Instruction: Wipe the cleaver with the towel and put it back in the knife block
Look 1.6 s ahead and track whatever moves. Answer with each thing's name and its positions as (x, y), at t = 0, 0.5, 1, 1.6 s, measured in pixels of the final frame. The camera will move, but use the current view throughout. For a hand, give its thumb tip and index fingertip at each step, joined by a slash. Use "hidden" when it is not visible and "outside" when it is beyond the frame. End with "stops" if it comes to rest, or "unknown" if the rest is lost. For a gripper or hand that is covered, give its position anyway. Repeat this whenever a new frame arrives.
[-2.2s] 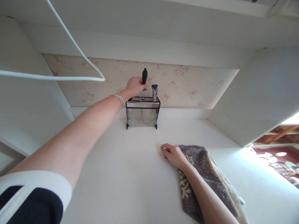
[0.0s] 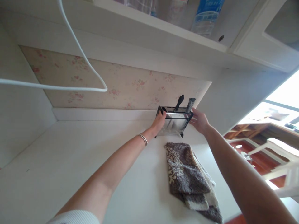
left hand: (166, 111)/(161, 110) (143, 134)/(142, 139) (105, 160)/(101, 181) (109, 166)/(100, 185)
right hand: (192, 109)/(190, 112) (184, 124)/(187, 121) (102, 164)/(95, 174) (105, 167)/(102, 177)

